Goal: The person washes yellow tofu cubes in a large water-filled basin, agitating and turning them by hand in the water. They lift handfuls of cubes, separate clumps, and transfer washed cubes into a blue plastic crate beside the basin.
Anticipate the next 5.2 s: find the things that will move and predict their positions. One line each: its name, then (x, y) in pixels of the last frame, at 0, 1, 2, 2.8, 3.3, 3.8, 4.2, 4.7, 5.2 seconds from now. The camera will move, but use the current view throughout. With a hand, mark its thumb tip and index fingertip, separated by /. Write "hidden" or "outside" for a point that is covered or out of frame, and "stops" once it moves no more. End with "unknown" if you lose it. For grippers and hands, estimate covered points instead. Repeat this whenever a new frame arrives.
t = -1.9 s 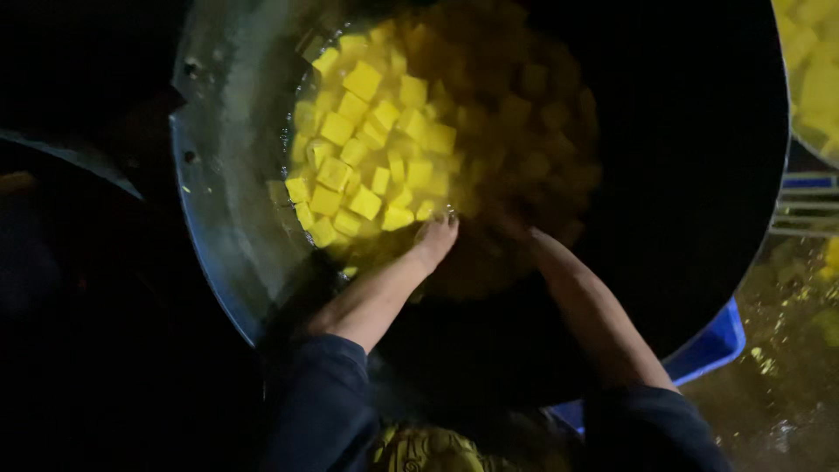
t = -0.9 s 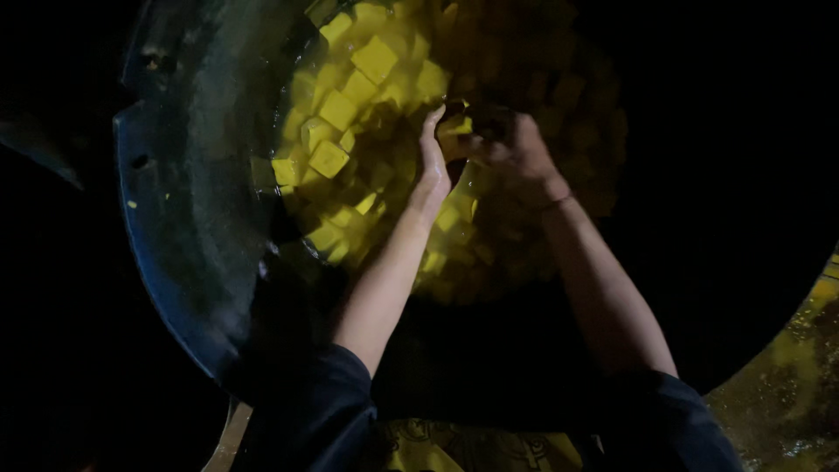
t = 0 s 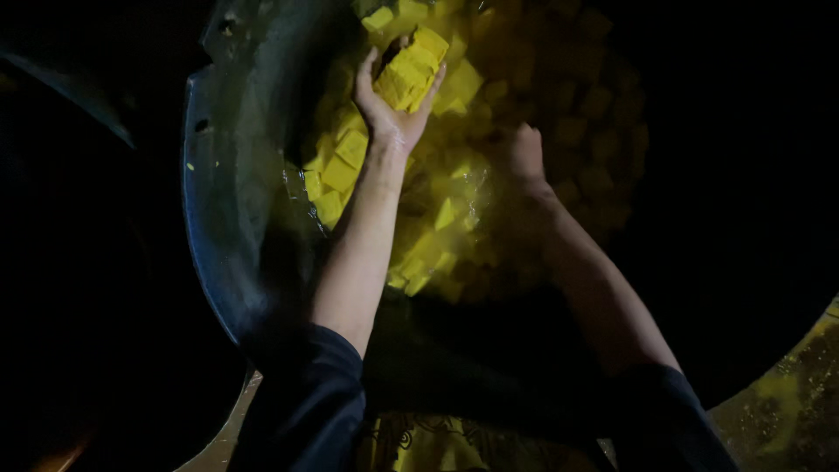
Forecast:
handful of yellow tofu cubes: (410, 69) (570, 158) (515, 406) hidden hidden hidden hidden hidden hidden
handful of yellow tofu cubes: hidden hidden hidden hidden hidden (487, 130) (474, 125) (423, 72) (420, 77)
left hand: (370, 58)/(395, 37) (548, 118)/(574, 108) (557, 253)/(559, 231) (480, 227)/(476, 213) (482, 176)/(470, 161) (466, 96)/(483, 94) (436, 105)/(460, 91) (384, 59)/(405, 52) (399, 55)/(415, 42)
right hand: (466, 148)/(469, 141) (560, 200)/(614, 167) (528, 377)/(542, 370) (503, 217)/(508, 190) (508, 144)/(522, 121) (517, 128)/(524, 110) (502, 110)/(505, 90) (488, 126)/(491, 106) (471, 78)/(481, 57)

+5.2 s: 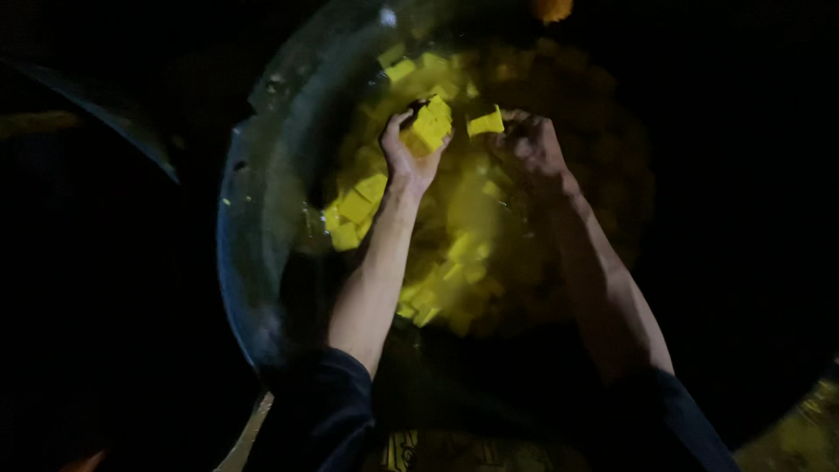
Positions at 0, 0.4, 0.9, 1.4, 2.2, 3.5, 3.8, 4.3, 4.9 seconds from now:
handful of yellow tofu cubes: (427, 126) (516, 146) outside hidden hidden hidden hidden hidden hidden
handful of yellow tofu cubes: hidden hidden hidden hidden hidden (498, 168) (500, 155) (406, 82) (578, 168)
left hand: (408, 106)/(424, 95) (496, 115)/(517, 109) outside/(748, 435) unknown
right hand: (476, 131)/(486, 112) (527, 173)/(556, 137) outside/(753, 457) (486, 352)/(493, 346) (501, 257)/(504, 238) (524, 162)/(517, 146) (535, 117)/(520, 118) (420, 134)/(432, 119) (553, 213)/(639, 134)

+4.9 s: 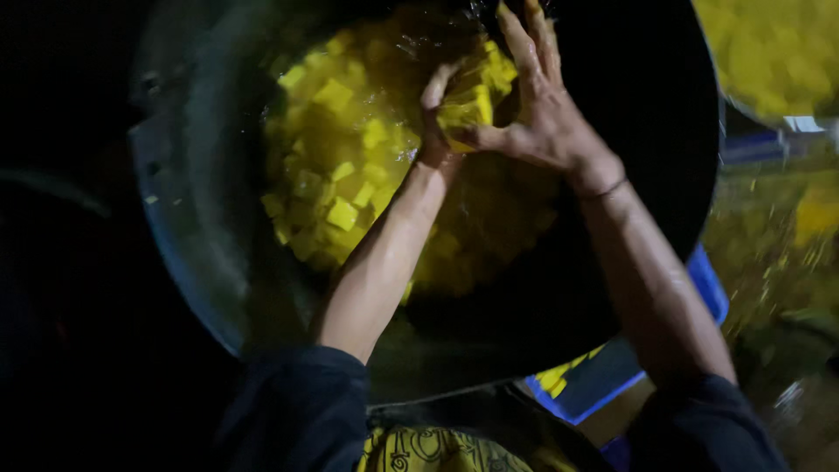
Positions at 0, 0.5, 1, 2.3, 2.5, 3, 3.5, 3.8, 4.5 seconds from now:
handful of yellow tofu cubes: (472, 97) (645, 358) (534, 367) hidden hidden hidden hidden hidden hidden
handful of yellow tofu cubes: hidden hidden hidden hidden (384, 136) (413, 118) (389, 129) (375, 117) (596, 183)
left hand: (462, 67)/(482, 48) (714, 294)/(702, 256) (536, 185)/(532, 167) (393, 139)/(389, 121) (398, 146)/(397, 121) (388, 100)/(406, 93) (354, 131)/(377, 112) (349, 112)/(358, 92) (563, 146)/(587, 133)
right hand: (462, 138)/(495, 35) (650, 358)/(636, 339) (532, 326)/(554, 324) (437, 137)/(447, 123) (431, 140)/(441, 126) (417, 120)/(416, 93) (406, 122)/(415, 100) (418, 140)/(419, 124) (585, 203)/(603, 144)

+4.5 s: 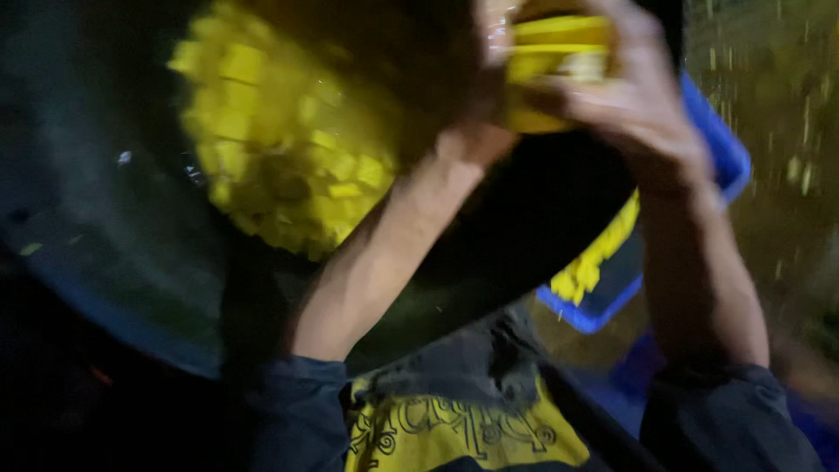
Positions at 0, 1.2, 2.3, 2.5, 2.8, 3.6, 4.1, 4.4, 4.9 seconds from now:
handful of yellow tofu cubes: hidden hidden (345, 92) (330, 81) (325, 58) (238, 52) (270, 63) (304, 29) (535, 30)
left hand: (512, 36)/(539, 10) (389, 167)/(384, 153) (360, 97)/(349, 75) (329, 62)/(324, 43) (317, 61)/(314, 38) (201, 54)/(206, 26) (236, 54)/(246, 40) (275, 17)/outside outside
right hand: (536, 105)/(543, 18) (493, 97)/(486, 66) (390, 77)/(385, 64) (367, 56)/(359, 42) (318, 58)/(308, 38) (310, 67)/(306, 51) (306, 51)/(301, 43) (319, 31)/(309, 10) (510, 56)/outside

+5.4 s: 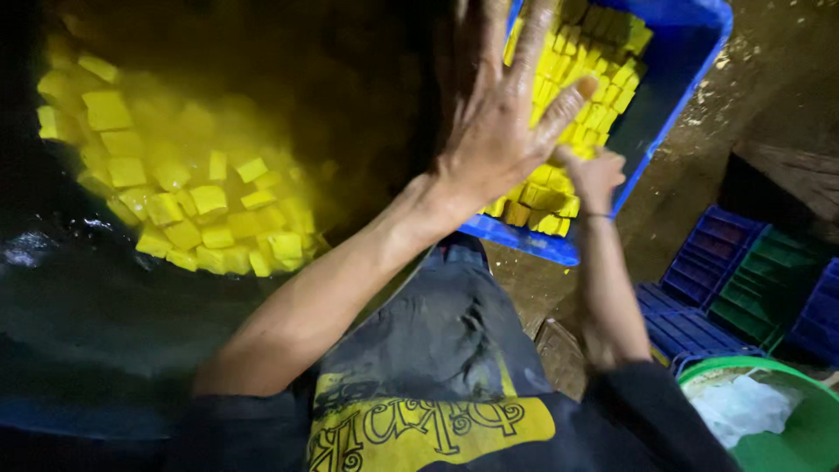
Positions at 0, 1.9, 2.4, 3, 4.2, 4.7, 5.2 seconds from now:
handful of yellow tofu cubes: hidden hidden (191, 75) (122, 77) (120, 44) outside hidden
left hand: (587, 94)/outside (210, 92)/(218, 85) (162, 62)/(185, 45) (85, 93)/(78, 57) (98, 34)/(98, 5) outside outside
right hand: (553, 150)/(570, 147) (125, 54)/(105, 30) (159, 67)/(137, 47) (226, 83)/(217, 51) (98, 50)/(95, 19) (358, 12)/outside (493, 116)/(504, 116)

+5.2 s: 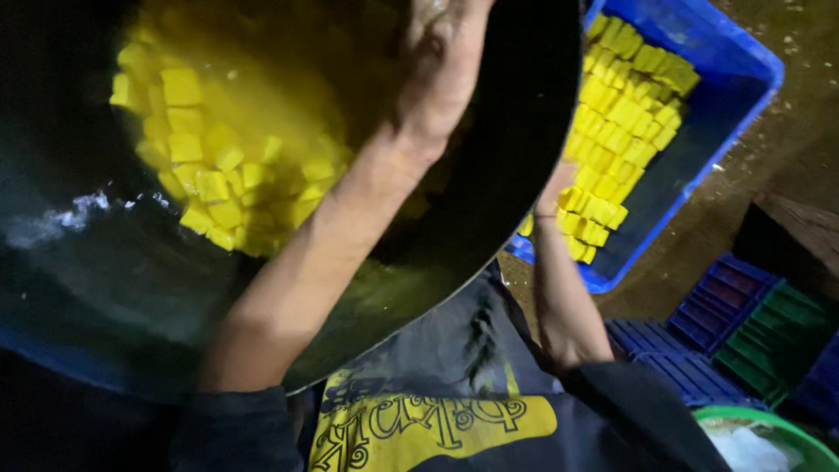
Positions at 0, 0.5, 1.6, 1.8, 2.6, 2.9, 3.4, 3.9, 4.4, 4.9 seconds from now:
handful of yellow tofu cubes: hidden hidden (287, 114) (266, 101) (258, 79) (255, 83) (231, 56) outside (607, 168) hidden
left hand: (490, 6)/outside (392, 193)/(385, 181) (296, 110)/(282, 85) (268, 85)/(258, 71) (257, 95)/(281, 59) (207, 90)/(227, 54) (213, 49)/(220, 35) outside (621, 115)/(587, 11) (352, 83)/(327, 48)
right hand: (532, 145)/(542, 146) (590, 73)/(621, 34) (233, 53)/(235, 27) (202, 44)/(208, 20) (181, 69)/(175, 29) (174, 22)/outside (216, 46)/(198, 10) (413, 4)/outside (595, 151)/(622, 145) (647, 83)/(689, 63)

